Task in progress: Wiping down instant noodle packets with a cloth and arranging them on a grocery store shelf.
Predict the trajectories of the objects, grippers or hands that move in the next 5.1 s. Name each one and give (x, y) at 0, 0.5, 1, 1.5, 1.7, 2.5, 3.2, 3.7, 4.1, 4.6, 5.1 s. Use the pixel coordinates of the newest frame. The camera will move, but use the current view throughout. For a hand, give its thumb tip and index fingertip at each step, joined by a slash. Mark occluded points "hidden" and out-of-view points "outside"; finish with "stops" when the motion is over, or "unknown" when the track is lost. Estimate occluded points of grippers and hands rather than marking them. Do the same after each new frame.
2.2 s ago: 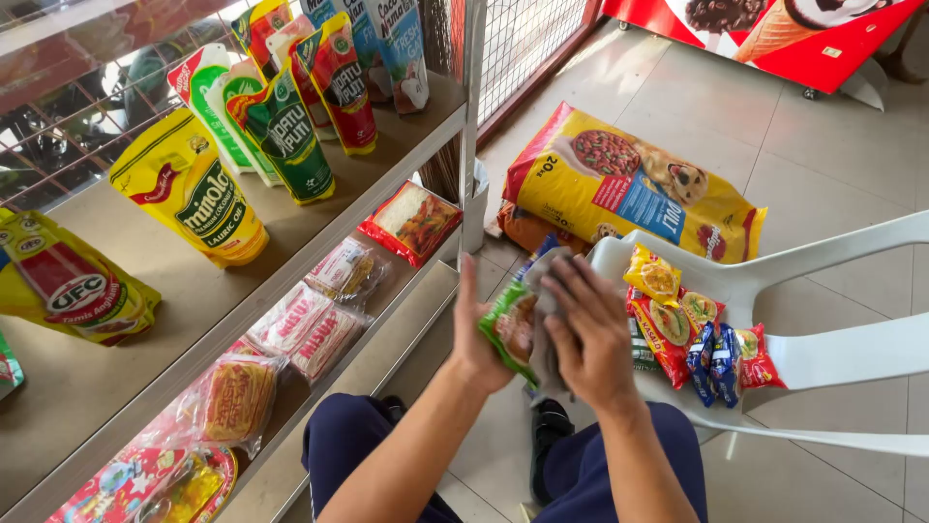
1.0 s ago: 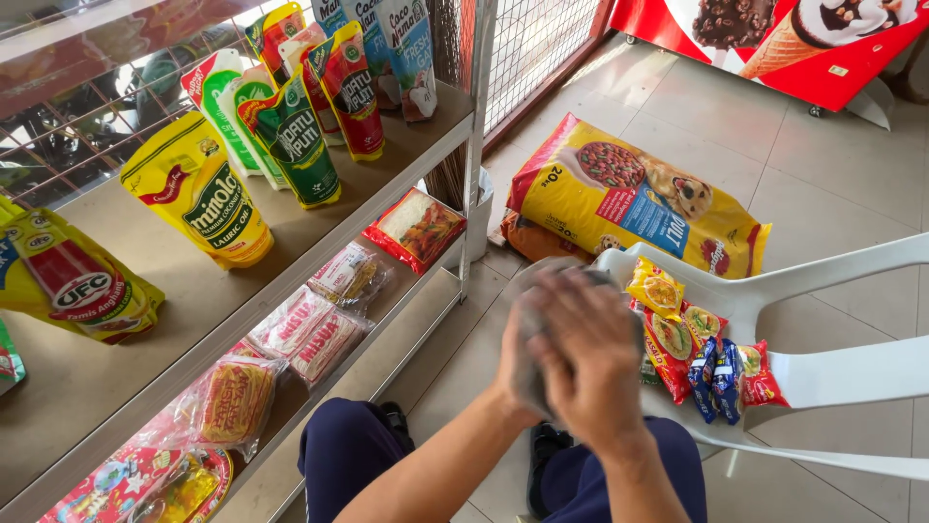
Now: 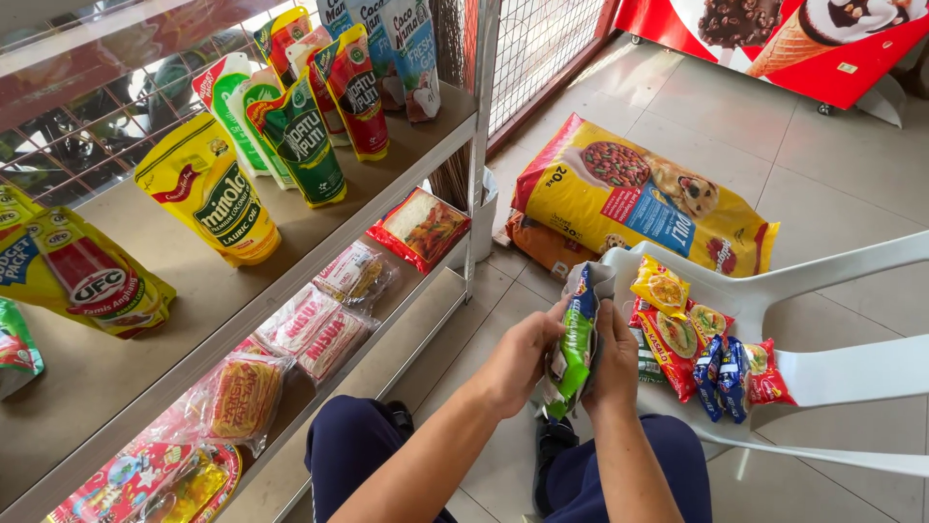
grey and white cloth: (581, 291) (566, 297) (617, 325) (584, 339) (560, 338) (534, 321) (548, 324) (540, 315) (552, 320) (543, 313) (557, 314)
green and blue noodle packet: (575, 341) (597, 357) (562, 375) (538, 342) (521, 347) (504, 307) (515, 327) (506, 329) (511, 329) (505, 324) (516, 321)
left hand: (559, 325)/(585, 300) (589, 394)/(568, 297) (557, 362)/(549, 335) (554, 342)/(556, 327) (543, 332)/(559, 319) (451, 274)/(537, 274) (489, 284)/(559, 292) (487, 282)/(542, 289) (482, 283)/(550, 282) (482, 284)/(543, 280) (487, 272)/(559, 277)
right hand: (610, 306)/(587, 298) (613, 316)/(580, 300) (647, 299)/(615, 289) (600, 316)/(602, 287) (571, 320)/(573, 291) (522, 352)/(517, 317) (554, 308)/(554, 272) (541, 307)/(540, 271) (559, 296)/(555, 265) (545, 296)/(545, 264) (566, 280)/(566, 247)

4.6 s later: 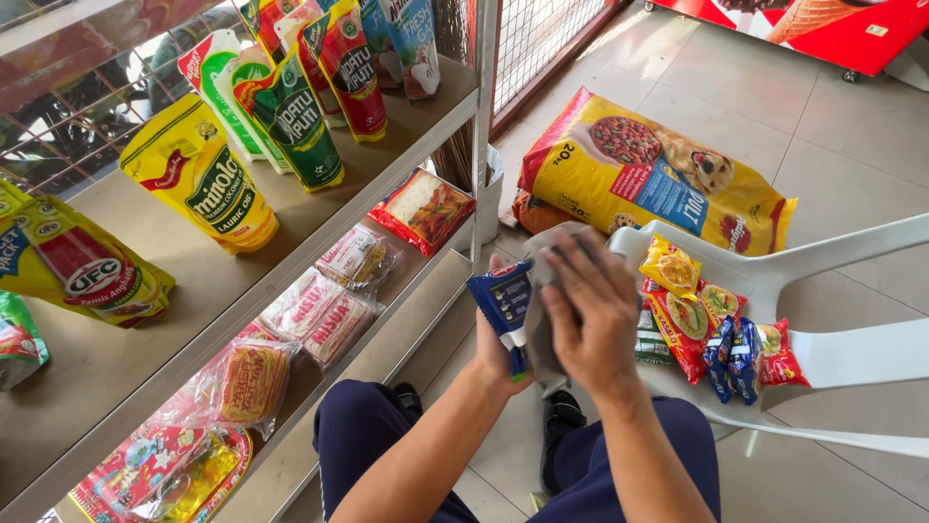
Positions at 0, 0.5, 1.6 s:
grey and white cloth: (546, 302) (561, 303) (645, 322)
green and blue noodle packet: (507, 312) (518, 309) (549, 325)
left hand: (483, 271)/(546, 267) (488, 259)/(563, 263) (539, 313)/(538, 312)
right hand: (548, 285)/(548, 251) (570, 268)/(570, 233) (603, 312)/(578, 310)

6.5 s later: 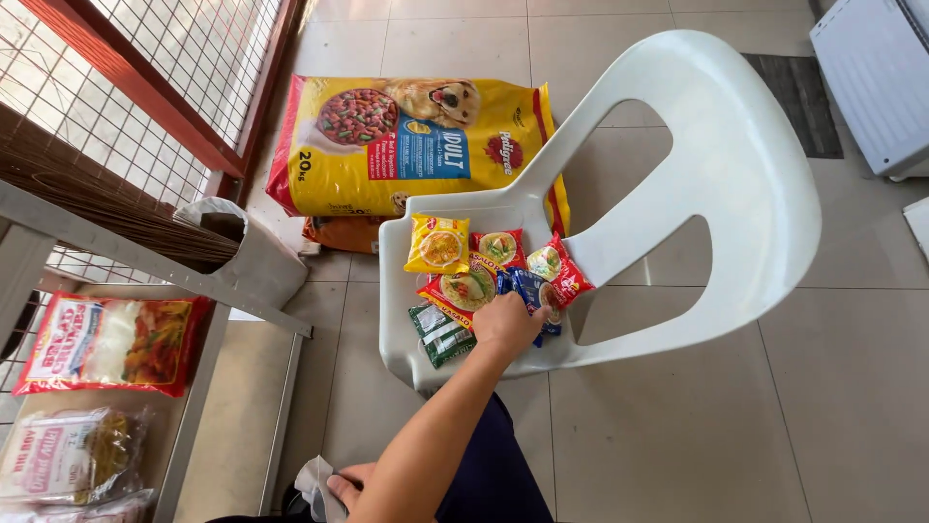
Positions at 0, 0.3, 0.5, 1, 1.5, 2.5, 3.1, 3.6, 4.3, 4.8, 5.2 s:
grey and white cloth: hidden (323, 492) (323, 492) (389, 518) (330, 398) (208, 459) outside outside outside outside outside
dark blue noodle packet: (523, 291) (519, 297) (511, 290) (338, 314) (190, 447) (201, 484) outside (103, 478) (150, 431) (92, 494) (94, 494)
left hand: (551, 312)/(519, 316) (525, 313)/(508, 313) (518, 299)/(508, 299) (295, 326)/(312, 312) (104, 478)/(163, 441) (134, 485)/(209, 443) (85, 519)/(164, 456) outside/(120, 503) (100, 498)/(134, 473) outside/(106, 498) outside/(117, 514)

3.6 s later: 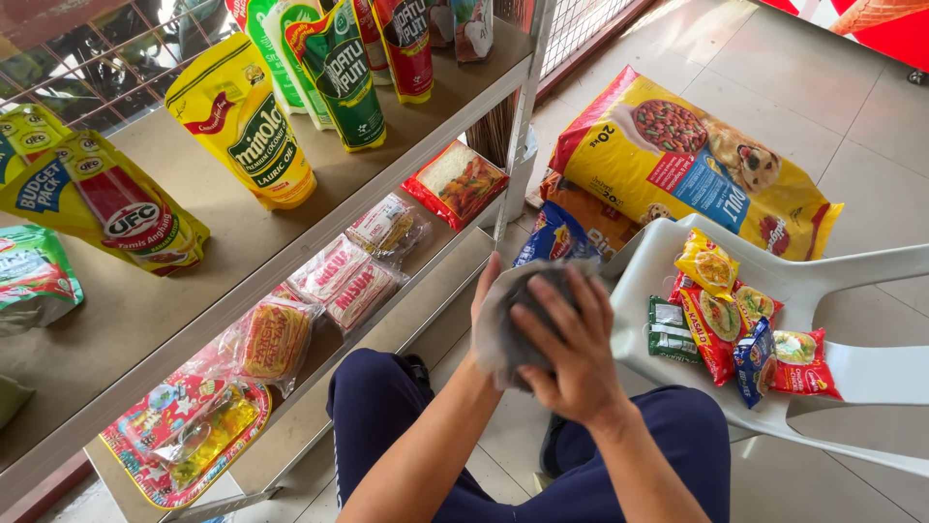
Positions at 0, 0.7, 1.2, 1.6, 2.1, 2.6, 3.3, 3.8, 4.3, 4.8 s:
grey and white cloth: (523, 320) (518, 310) (537, 334) (540, 331) (536, 330) (550, 326) (578, 299) (556, 326) (565, 316) (572, 309)
dark blue noodle packet: (555, 244) (587, 238) (582, 247) (584, 247) (581, 246) (573, 253) (541, 298) (633, 256) (615, 244) (596, 241)
left hand: (494, 256)/(559, 266) (509, 256)/(563, 255) (513, 230)/(599, 254) (517, 237)/(596, 269) (509, 233)/(594, 263) (507, 238)/(597, 264) (535, 243)/(603, 250) (543, 260)/(593, 273) (539, 256)/(600, 266) (520, 246)/(593, 266)
right hand: (522, 353)/(522, 300) (521, 351)/(514, 297) (546, 365)/(542, 315) (546, 363)/(543, 313) (545, 365)/(540, 315) (565, 356)/(565, 306) (587, 316)/(590, 267) (562, 348)/(560, 299) (567, 343)/(569, 295) (567, 340)/(570, 290)

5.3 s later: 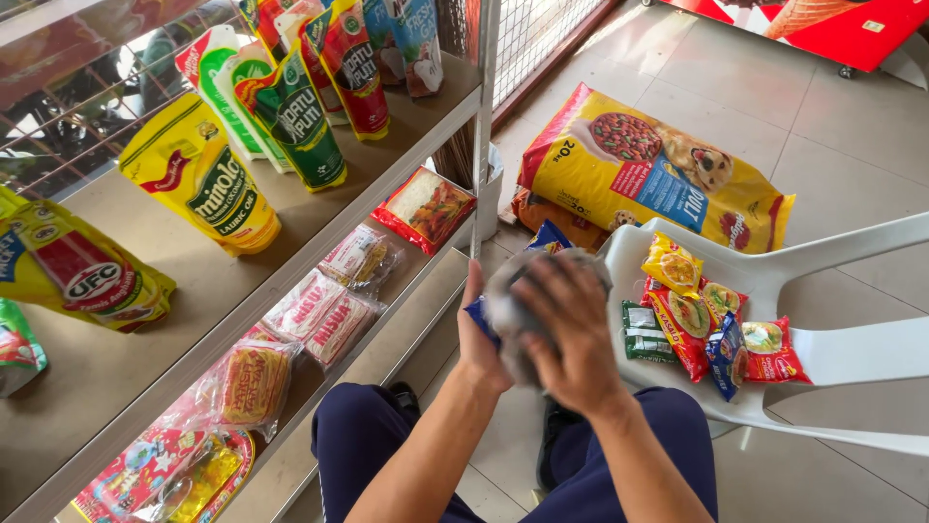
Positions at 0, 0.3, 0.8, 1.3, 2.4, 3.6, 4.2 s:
grey and white cloth: (523, 308) (493, 338) (486, 342) (497, 331) (523, 300) (542, 305) (563, 404)
dark blue noodle packet: (540, 247) (555, 258) (560, 259) (545, 254) (487, 335) (514, 310) (580, 336)
left hand: (471, 266)/(546, 265) (477, 277)/(526, 276) (473, 290)/(507, 264) (463, 267)/(536, 275) (458, 280)/(538, 279) (488, 282)/(538, 284) (592, 366)/(564, 284)
right hand: (525, 331)/(523, 284) (495, 366)/(486, 315) (486, 379)/(470, 324) (506, 358)/(496, 307) (515, 320)/(519, 272) (550, 308)/(551, 267) (594, 310)/(575, 290)

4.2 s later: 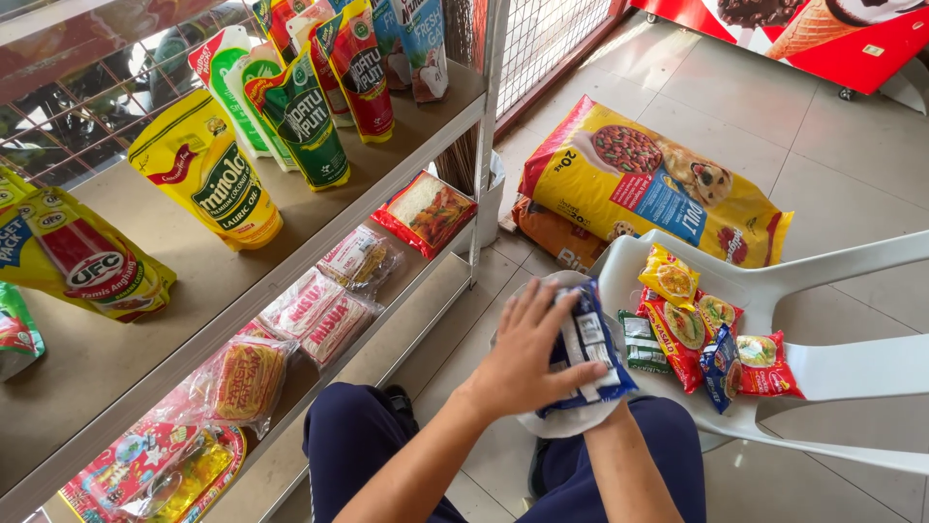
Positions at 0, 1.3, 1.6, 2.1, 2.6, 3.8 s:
grey and white cloth: (566, 414) (576, 305) (579, 292) (510, 354) (519, 322) (576, 298)
dark blue noodle packet: (586, 346) (533, 349) (539, 343) (524, 289) (496, 312) (547, 339)
left hand: (600, 376)/(573, 293) (505, 278)/(568, 274) (503, 291)/(546, 287) (493, 312)/(529, 304) (495, 291)/(536, 270) (530, 296)/(560, 274)
right hand: (600, 321)/(581, 299) (574, 328)/(584, 286) (580, 314)/(579, 291) (514, 386)/(509, 329) (532, 334)/(535, 288) (577, 328)/(579, 284)

